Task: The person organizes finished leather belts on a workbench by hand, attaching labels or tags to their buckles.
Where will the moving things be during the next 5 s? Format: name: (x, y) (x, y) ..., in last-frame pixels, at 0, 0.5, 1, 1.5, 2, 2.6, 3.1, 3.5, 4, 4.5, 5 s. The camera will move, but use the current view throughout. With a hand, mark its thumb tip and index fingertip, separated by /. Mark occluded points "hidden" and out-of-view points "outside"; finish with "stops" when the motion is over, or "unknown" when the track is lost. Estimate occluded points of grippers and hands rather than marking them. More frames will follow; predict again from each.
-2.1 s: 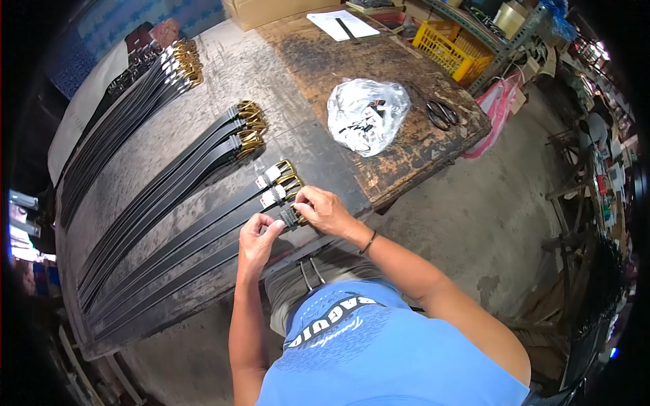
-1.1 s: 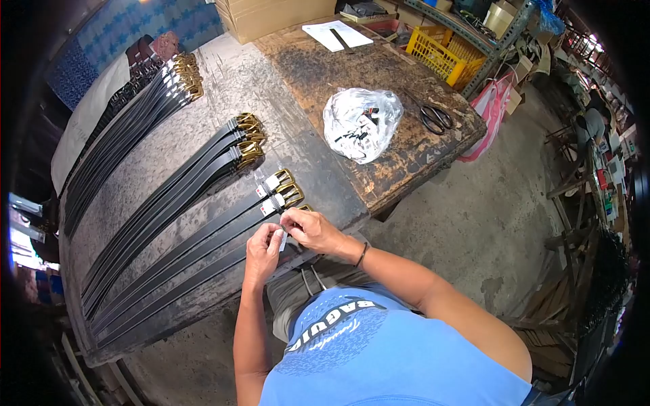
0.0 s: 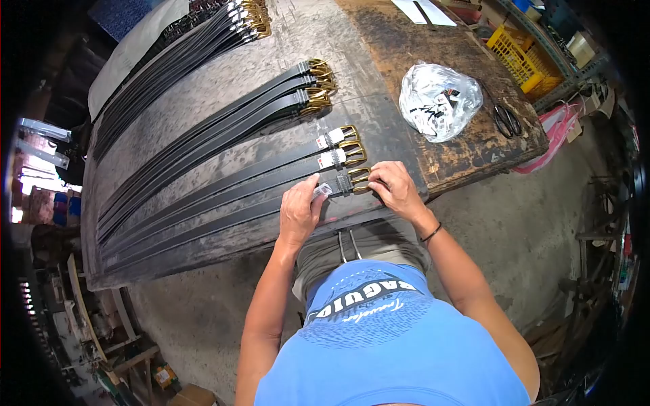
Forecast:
black leather belt with gold buckle: (205, 147) (205, 147) (205, 147) (205, 147) (205, 147) (205, 147) (205, 147) (205, 147) (203, 155) (181, 174) (236, 208)
small white hang tag: (323, 190) (322, 187) (335, 186) (333, 187) (340, 172) stops
left hand: (324, 196)/(320, 183) (317, 200)/(317, 189) (328, 199)/(329, 189) (324, 199)/(325, 189) (328, 199)/(320, 180) (298, 204)/(275, 184) (198, 222)/(167, 217) (190, 218)/(166, 220) unknown

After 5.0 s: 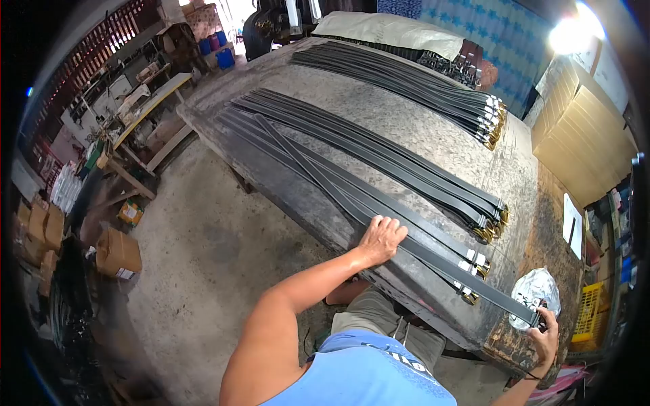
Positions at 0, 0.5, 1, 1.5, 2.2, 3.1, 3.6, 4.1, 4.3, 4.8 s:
black leather belt with gold buckle: (386, 233) (365, 211) (373, 213) stops
small white hang tag: hidden hidden hidden hidden hidden hidden (533, 305) (545, 305) (490, 300) (446, 267)
left hand: (392, 236)/(400, 231) (334, 194)/(349, 178) (461, 283)/(472, 261) (464, 285)/(475, 269) (458, 281)/(475, 269) (459, 280)/(478, 266) (459, 280)/(471, 265) (462, 270)/(472, 256) (470, 284)/(475, 278) (450, 270)/(444, 268)
right hand: (530, 333)/(536, 311) (472, 284)/(485, 267) (481, 304)/(493, 293) (479, 311)/(491, 303) (480, 311)/(489, 303) (477, 310)/(488, 303) (534, 303)/(535, 303) (544, 303)/(544, 305) (492, 304)/(495, 304) (478, 297)/(480, 295)

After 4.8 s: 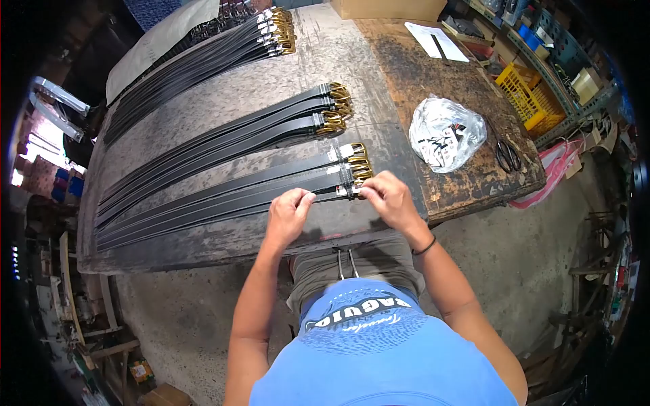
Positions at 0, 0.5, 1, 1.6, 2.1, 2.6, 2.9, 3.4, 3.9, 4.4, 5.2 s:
small white hang tag: (308, 195) (337, 176) (346, 175) (351, 185) (349, 181) (346, 188) (347, 189) (347, 188) (337, 180) (331, 175) (342, 172)
left hand: (312, 195)/(309, 196) (338, 178)/(330, 178) (350, 179)/(347, 172) (345, 175)/(345, 174) (347, 178)/(347, 176) (342, 181)/(343, 179) (344, 181)/(344, 181) (343, 181)/(343, 179) (340, 177)/(327, 171) (326, 188)/(323, 176) (340, 185)/(339, 157)
right hand: (364, 191)/(365, 187) (360, 175)/(361, 171) (361, 160)/(360, 160) (357, 173)/(352, 171) (357, 174)/(351, 167) (369, 170)/(368, 162) (421, 174)/(422, 171) (413, 177)/(415, 174) (406, 182)/(412, 176) (402, 187)/(409, 182) (402, 189)/(409, 183)

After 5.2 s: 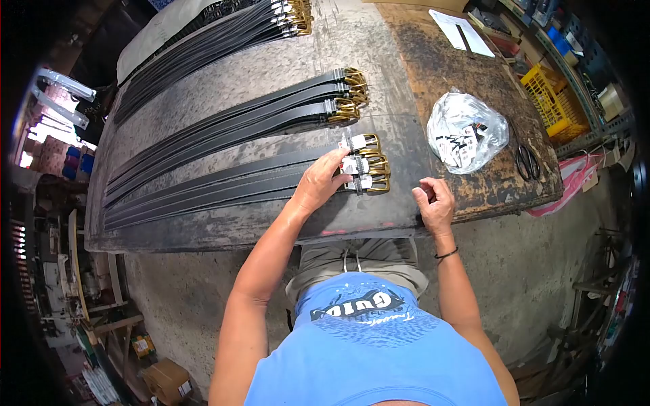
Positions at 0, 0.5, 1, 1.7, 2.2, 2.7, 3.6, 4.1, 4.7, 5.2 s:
black leather belt with gold buckle: (226, 133) (226, 133) (226, 133) (219, 140) (218, 180) (234, 178) (238, 176) (253, 173) (227, 180) (227, 180)
small white hang tag: hidden hidden hidden hidden hidden hidden hidden (463, 147) (476, 127) (350, 184)
left hand: (349, 179)/(349, 149) (352, 181)/(346, 159) (358, 181)/(350, 159) (335, 184)/(301, 152) (250, 176)/(252, 160) (213, 183)/(215, 181) (247, 186)/(233, 174) (243, 185)/(231, 175) (243, 186)/(231, 177) (348, 199)/(351, 186)
right hand: (414, 188)/(423, 183) (401, 178)/(401, 169) (386, 176)/(381, 171) (341, 118)/(342, 108) (393, 142)/(397, 132) (394, 152)/(389, 133) (372, 159)/(373, 152) (463, 152)/(461, 146) (471, 125)/(473, 126) (350, 196)/(353, 192)

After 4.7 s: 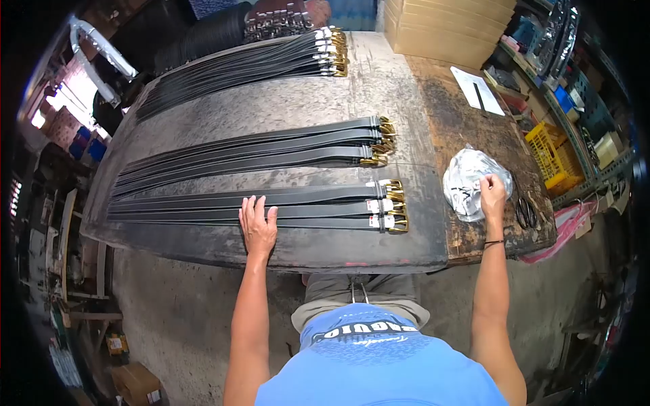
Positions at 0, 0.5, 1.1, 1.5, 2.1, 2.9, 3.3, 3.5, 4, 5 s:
black leather belt with gold buckle: (252, 201) (252, 201) (260, 199) (261, 199) (266, 198) (266, 197) (266, 197) (266, 197) (267, 197) (275, 197)
small white hang tag: (485, 181) (385, 220) (338, 198) (347, 182) (371, 181) (371, 186) (370, 191) (371, 190) (363, 188) (369, 190)
left hand: (273, 209)/(262, 198) (382, 233)/(385, 222) (342, 199)/(336, 198) (344, 189)/(341, 190) (369, 190)/(366, 191) (373, 189)/(373, 182) (373, 186)/(371, 183) (376, 187)/(372, 184) (363, 189)/(358, 178) (363, 200)/(369, 191)
right hand: (481, 178)/(483, 179) (385, 230)/(388, 227) (386, 193)/(385, 175) (380, 200)/(376, 184) (392, 191)/(391, 188) (384, 182)/(386, 180) (384, 186)/(382, 179) (384, 187)/(383, 177) (393, 194)/(394, 189) (394, 200)/(393, 195)

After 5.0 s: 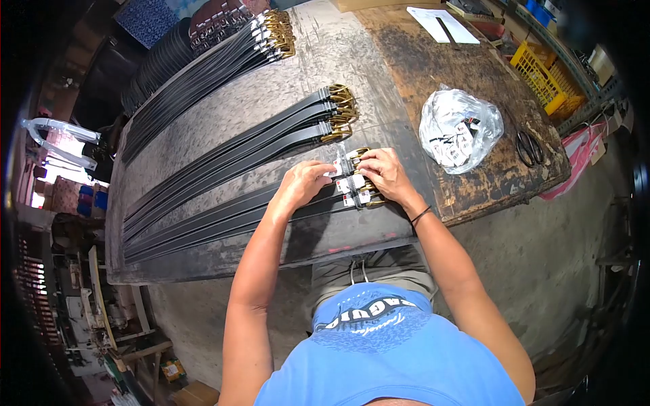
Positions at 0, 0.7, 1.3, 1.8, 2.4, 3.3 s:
left hand: (329, 181)/(333, 170) (327, 180)/(329, 168) (331, 180)/(336, 168) (327, 181)/(331, 169) (330, 180)/(335, 163) (339, 181)/(344, 149)

